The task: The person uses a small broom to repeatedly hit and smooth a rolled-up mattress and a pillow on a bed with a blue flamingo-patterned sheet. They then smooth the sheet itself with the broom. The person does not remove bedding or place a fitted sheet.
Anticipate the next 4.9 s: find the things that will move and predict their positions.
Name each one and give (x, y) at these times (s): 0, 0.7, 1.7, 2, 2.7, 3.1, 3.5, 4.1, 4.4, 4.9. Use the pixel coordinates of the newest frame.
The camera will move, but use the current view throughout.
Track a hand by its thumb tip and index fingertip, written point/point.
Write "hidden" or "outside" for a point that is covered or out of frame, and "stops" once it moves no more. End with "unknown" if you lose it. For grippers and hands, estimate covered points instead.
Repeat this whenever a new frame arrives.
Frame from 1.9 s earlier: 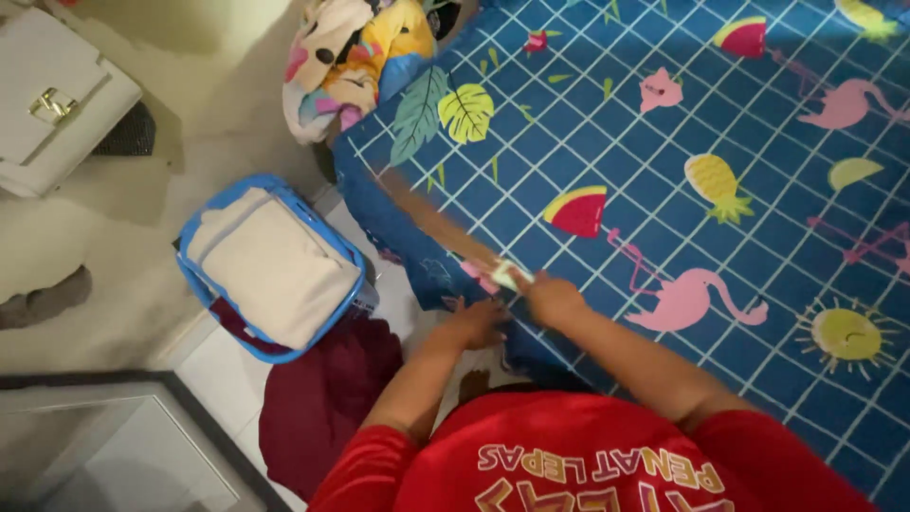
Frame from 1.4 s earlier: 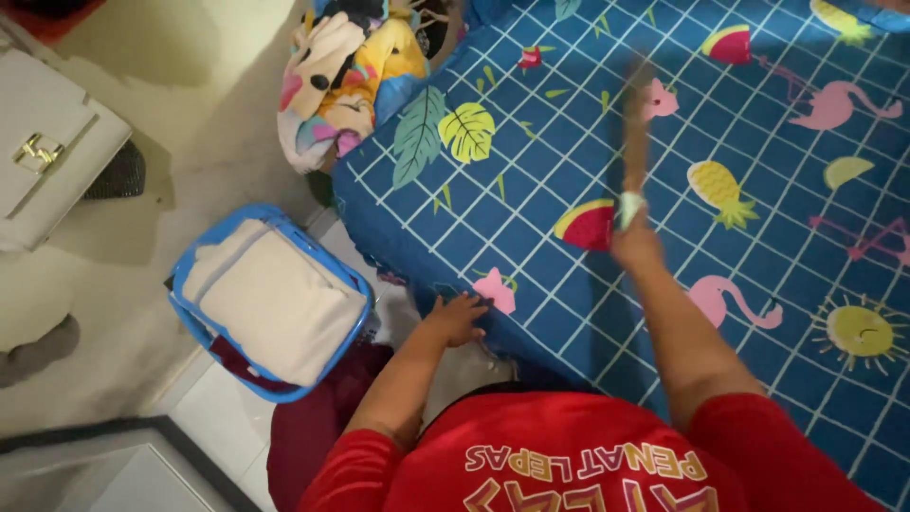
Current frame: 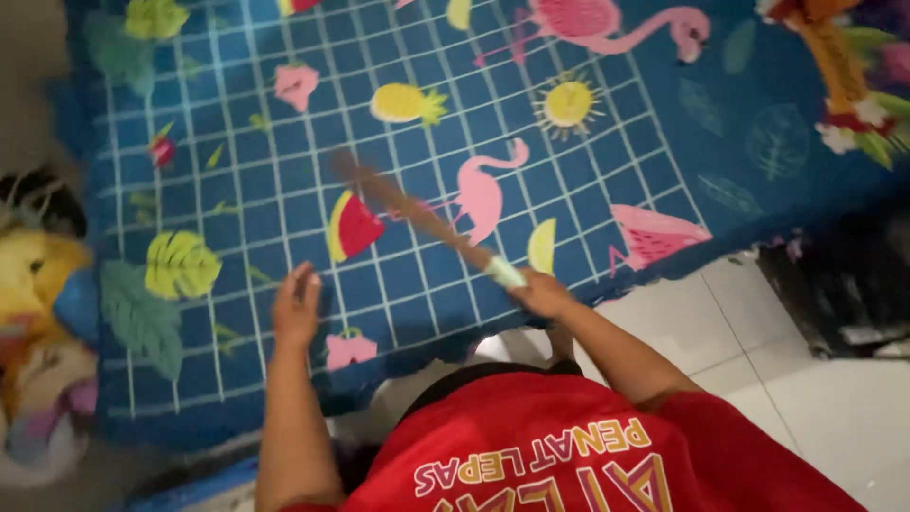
small stick broom with pale green handle band: (434, 228) (543, 182) (872, 225) (780, 125) (806, 107) outside outside (862, 52) (795, 77) (851, 60)
left hand: (317, 279)/(309, 264) (434, 276)/(422, 254) (438, 261)/(415, 233) (442, 264)/(418, 254) (493, 236)/(488, 232) (503, 226)/(483, 210) (506, 216)/(487, 205) (512, 210)/(495, 217) (512, 220)/(485, 211) (512, 234)/(490, 209)
right hand: (513, 289)/(519, 277) (581, 263)/(588, 258) (803, 261)/(797, 270) (778, 199)/(779, 197) (822, 178)/(828, 168) (878, 150)/(884, 160) outside (818, 121)/(834, 123) (797, 142)/(806, 141) (811, 146)/(840, 131)

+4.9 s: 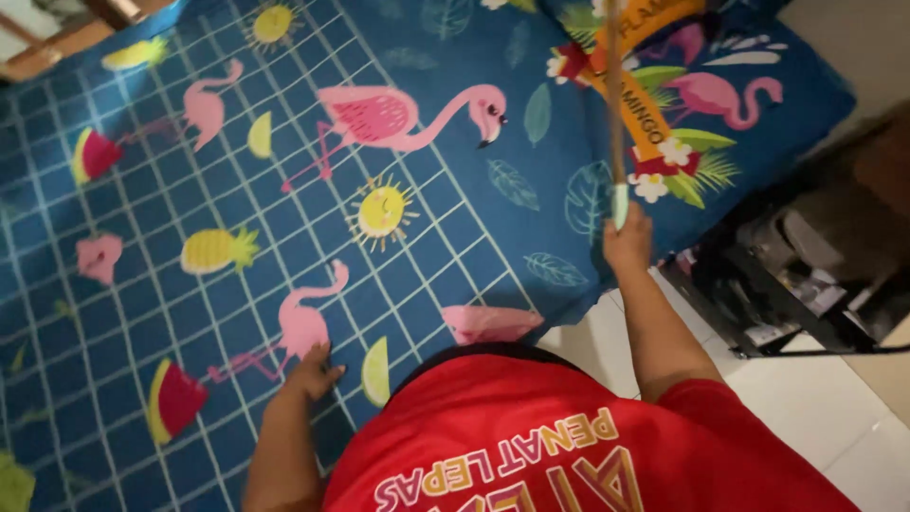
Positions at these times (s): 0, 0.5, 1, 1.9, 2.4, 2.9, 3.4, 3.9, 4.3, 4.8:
small stick broom with pale green handle band: (617, 135) (422, 308) (493, 214) (399, 416) (355, 458) (376, 339) (455, 152) (343, 324) (410, 72) (325, 192)
left hand: (352, 365)/(333, 338) (335, 425)/(296, 407) (321, 451)/(288, 432) outside outside outside (313, 487)/(299, 477) (329, 447)/(315, 442) (314, 402)/(301, 402) (308, 295)/(271, 295)
right hand: (610, 221)/(631, 202) (511, 308)/(495, 288) (554, 281)/(562, 269) (517, 401)/(513, 383) (474, 457)/(469, 434) (443, 412)/(437, 369) (493, 235)/(496, 205) (441, 325)/(422, 309) (449, 147)/(452, 124) (388, 220)/(389, 200)

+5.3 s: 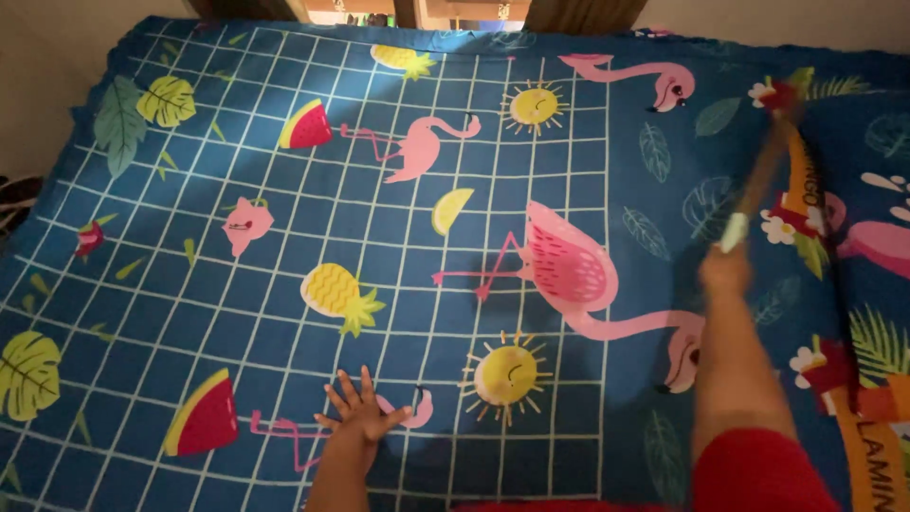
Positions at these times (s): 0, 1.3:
small stick broom with pale green handle band: (758, 181) (414, 221)
right hand: (712, 244)/(727, 241) (463, 298)/(462, 285)

